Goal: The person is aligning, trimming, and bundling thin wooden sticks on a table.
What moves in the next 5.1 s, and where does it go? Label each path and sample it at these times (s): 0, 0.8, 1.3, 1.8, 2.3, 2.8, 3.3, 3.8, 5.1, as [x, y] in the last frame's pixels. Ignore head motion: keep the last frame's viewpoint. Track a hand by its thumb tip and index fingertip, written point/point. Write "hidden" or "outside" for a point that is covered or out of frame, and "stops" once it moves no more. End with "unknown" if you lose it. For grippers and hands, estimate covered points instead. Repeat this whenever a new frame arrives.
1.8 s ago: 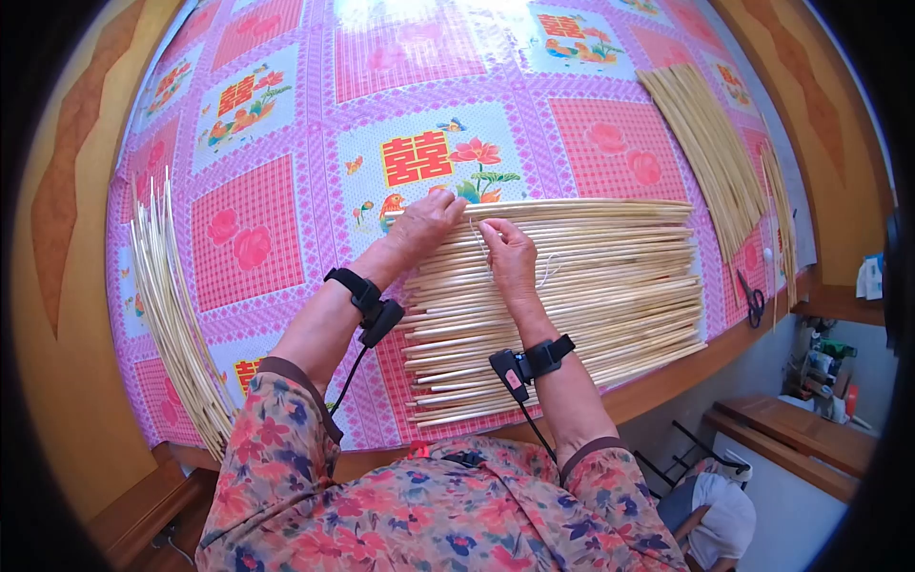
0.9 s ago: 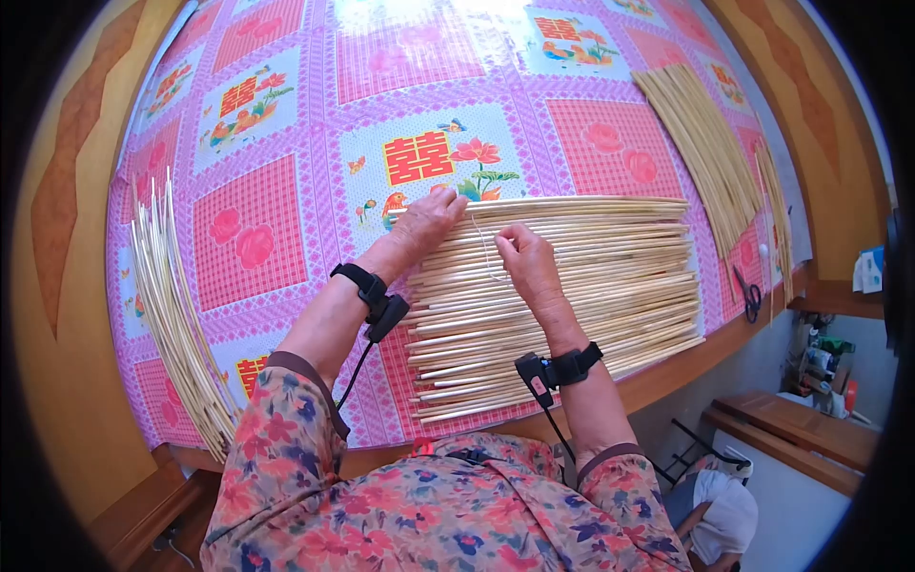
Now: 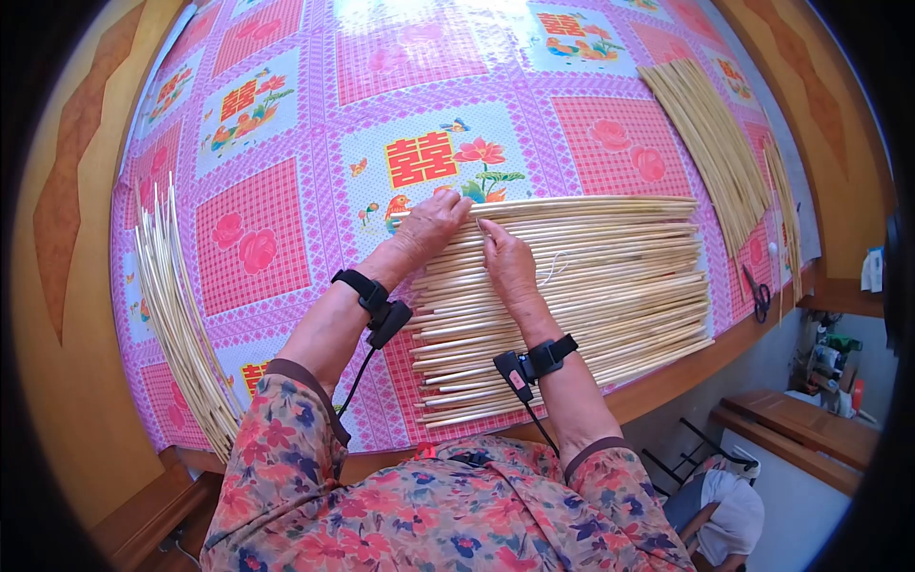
mat of thin wooden sticks: [560, 302] [562, 298] [561, 296] [560, 293] [559, 288] [562, 286] [564, 288] [563, 281] [561, 274]
white string: [552, 267] [553, 264] [553, 264] [549, 260] [549, 257] [546, 255] [547, 252] [545, 245] [532, 238]
right hand: [486, 233]/[482, 221] [487, 231]/[482, 218] [485, 232]/[480, 219] [484, 222]/[477, 217] [482, 219]/[473, 219] [480, 211]/[472, 215] [488, 208]/[480, 215] [483, 211]/[478, 215] [482, 185]/[480, 195]

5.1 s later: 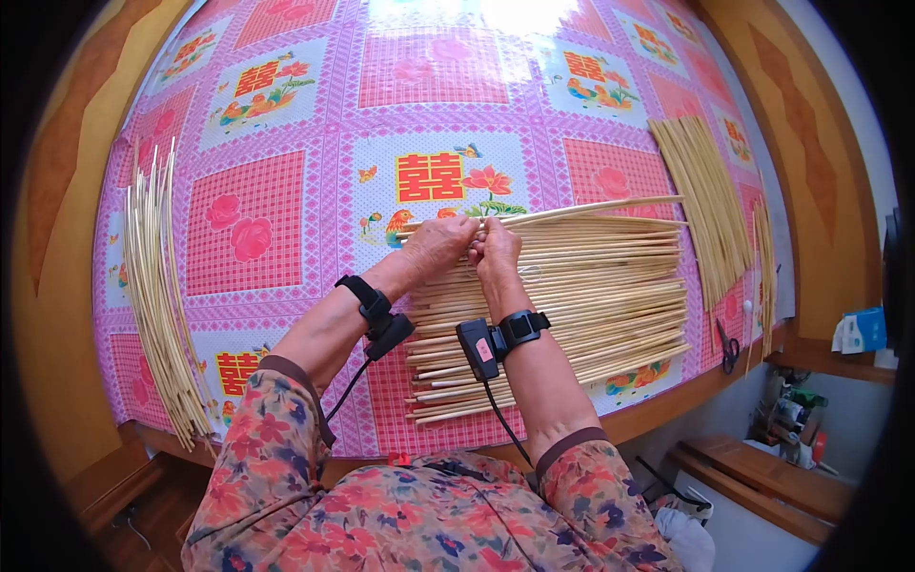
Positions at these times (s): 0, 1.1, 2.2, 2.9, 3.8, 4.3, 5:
mat of thin wooden sticks: [549, 309] [542, 294] [540, 298] [537, 301] [561, 298] [565, 313] [567, 324]
white string: [526, 270] [475, 253] [478, 229] [484, 196] [474, 186] [542, 215] [571, 245]
left hand: [468, 240]/[470, 229] [465, 230]/[466, 220] [467, 224]/[466, 216] [471, 224]/[472, 212] [484, 248]/[485, 216] [508, 263]/[498, 218] [503, 322]/[501, 276]
right hand: [487, 213]/[484, 222] [475, 192]/[480, 198] [493, 208]/[488, 202] [475, 155]/[475, 161] [471, 150]/[463, 154] [589, 228]/[586, 216] [604, 276]/[599, 261]

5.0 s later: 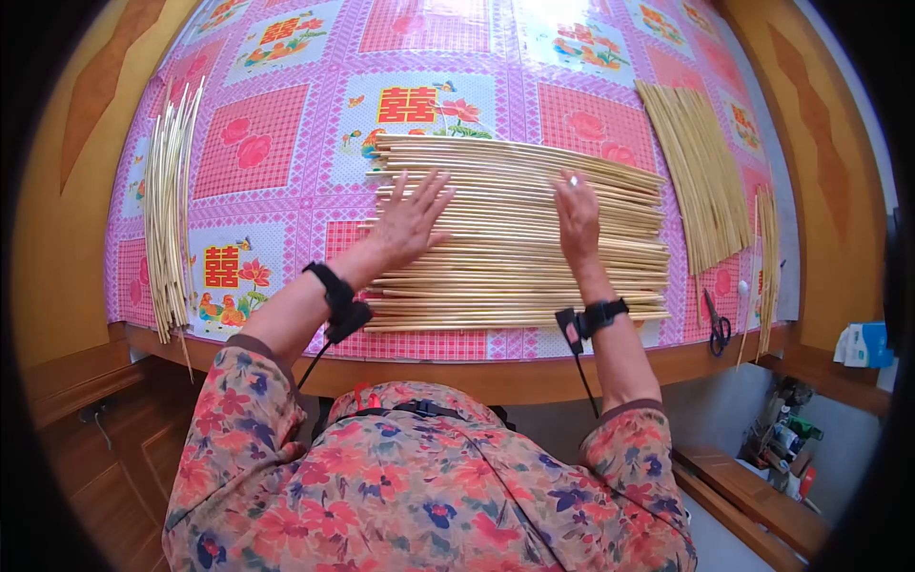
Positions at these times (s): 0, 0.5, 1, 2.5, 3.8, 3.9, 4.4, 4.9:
mat of thin wooden sticks: [515, 236] [502, 245] [458, 284] [474, 261] [462, 251] [462, 257] [465, 265] [453, 257]
white string: [522, 159] [497, 208] [520, 227] [520, 125] [528, 58] [522, 96] [442, 157] [446, 179]
right hand: [556, 192]/[552, 177] [518, 271]/[518, 257] [596, 228]/[587, 218] [657, 79]/[635, 62] outside [654, 21]/[616, 2] [502, 142]/[479, 148] [445, 134]/[438, 133]

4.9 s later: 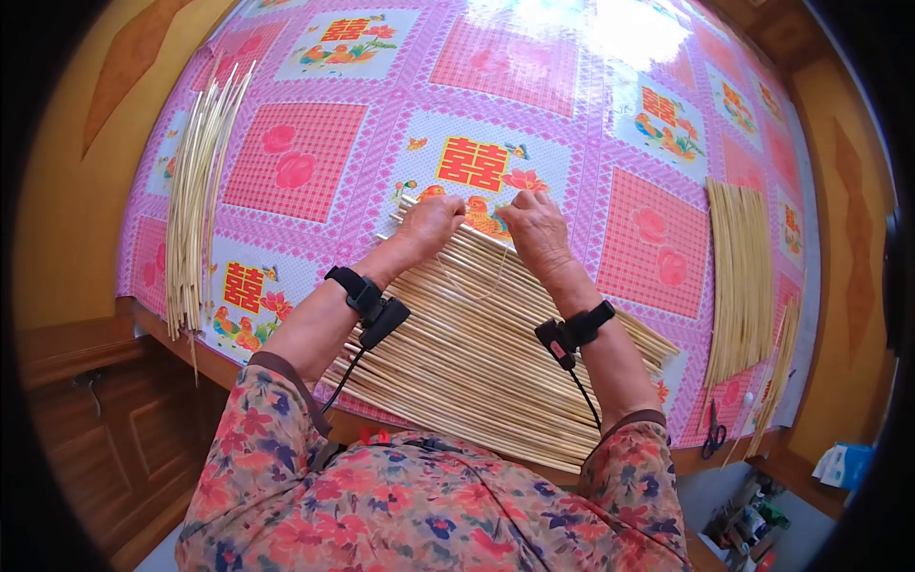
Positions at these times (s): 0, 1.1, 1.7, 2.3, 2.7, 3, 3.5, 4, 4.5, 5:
white string: [500, 267] [444, 265] [465, 280] [466, 284] [475, 264] [505, 287] [501, 261] [474, 235] [482, 244] [518, 288]
right hand: [510, 217]/[503, 213] [480, 225]/[475, 221] [476, 229]/[468, 223] [471, 236]/[471, 232] [514, 294]/[515, 294] [581, 312]/[580, 312] [537, 272]/[538, 274] [479, 236]/[485, 236] [490, 241]/[497, 240] [527, 269]/[531, 267]

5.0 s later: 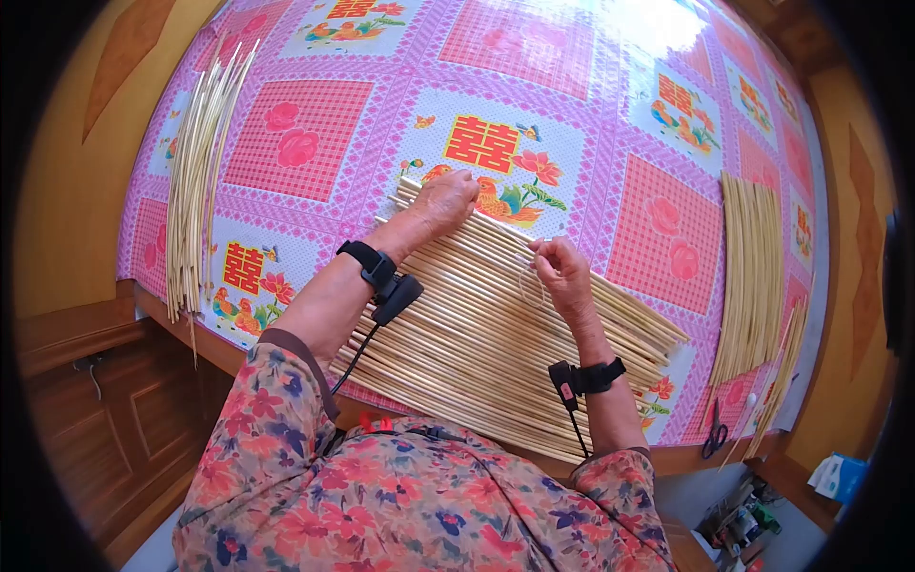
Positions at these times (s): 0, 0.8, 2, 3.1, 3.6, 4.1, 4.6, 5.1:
mat of thin wooden sticks: [497, 330] [496, 329] [496, 329] [496, 333] [495, 331] [517, 333] [513, 334] [519, 326]
white string: [526, 275] [524, 275] [536, 207] [535, 197] [535, 189] [553, 195] [571, 208] [583, 224]
left hand: [473, 199]/[468, 196] [458, 219]/[477, 202] [467, 224]/[474, 206] [479, 211]/[481, 199] [482, 206]/[479, 206] [486, 221]/[487, 192] [492, 268]/[496, 223] [488, 268]/[499, 225]
right hand: [536, 255]/[540, 253] [532, 252]/[533, 249] [580, 190]/[576, 188] [583, 180]/[577, 178] [579, 158]/[575, 156] [602, 158]/[602, 159] [586, 268]/[590, 266] [618, 263]/[617, 258]

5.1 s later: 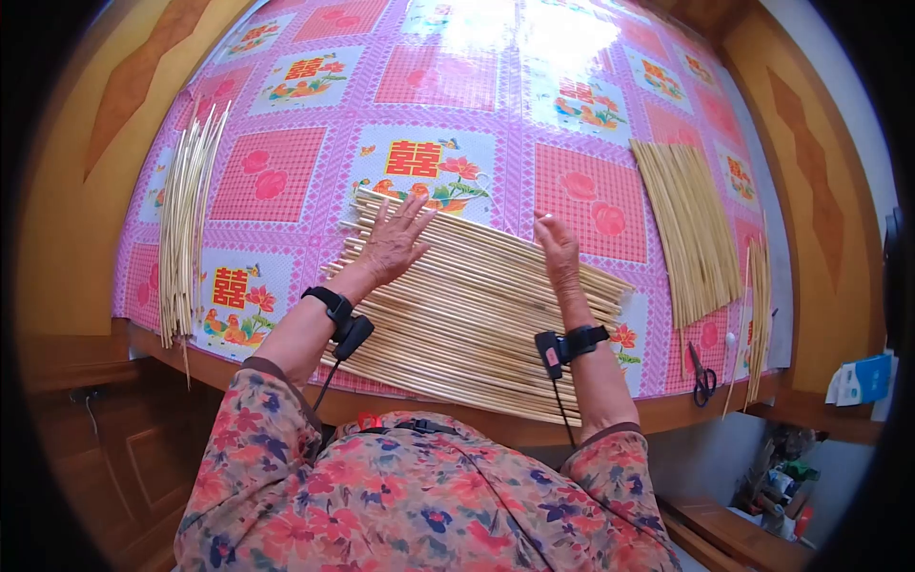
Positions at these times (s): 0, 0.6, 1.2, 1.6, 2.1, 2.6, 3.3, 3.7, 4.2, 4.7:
white string: [497, 197] [404, 304] [350, 323] [373, 279] [373, 259] [384, 277] [388, 238] [400, 212] [379, 257] [378, 256]
dark-handled scissors: [701, 376] [701, 376] [701, 376] [701, 376] [701, 376] [697, 364] [699, 397] [658, 297] [470, 249] [452, 247]
left hand: [426, 245]/[429, 210] [395, 324]/[424, 320] [348, 309]/[365, 298] [343, 299]/[354, 292] [331, 291]/[332, 281] [342, 326]/[343, 319] [395, 246]/[384, 238] [406, 218]/[405, 216] [407, 207]/[401, 210] [406, 203]/[406, 210]
right hand: [535, 222]/[534, 219] [402, 394]/[402, 388] [400, 441]/[397, 439] [496, 402]/[488, 392] [682, 382]/[681, 377] [701, 371]/[702, 367] [692, 398]/[705, 389] [655, 288]/[652, 274] [464, 241]/[464, 254] [446, 234]/[443, 252]

